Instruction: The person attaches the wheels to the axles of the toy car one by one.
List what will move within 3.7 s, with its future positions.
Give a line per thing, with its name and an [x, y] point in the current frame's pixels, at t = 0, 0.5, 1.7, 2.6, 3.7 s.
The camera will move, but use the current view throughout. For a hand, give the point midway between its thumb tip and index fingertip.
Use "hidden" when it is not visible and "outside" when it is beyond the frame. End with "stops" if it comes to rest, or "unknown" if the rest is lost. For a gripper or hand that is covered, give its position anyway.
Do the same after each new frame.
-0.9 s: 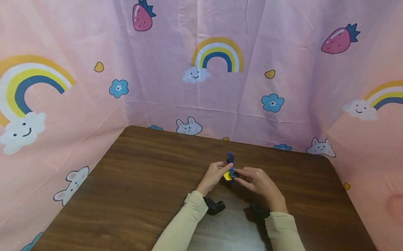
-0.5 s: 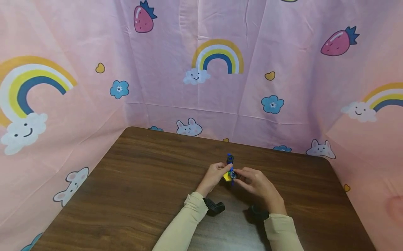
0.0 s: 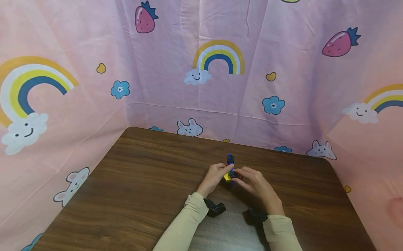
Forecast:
right hand: [228, 177] [228, 178] [230, 178] [245, 172] [245, 172]

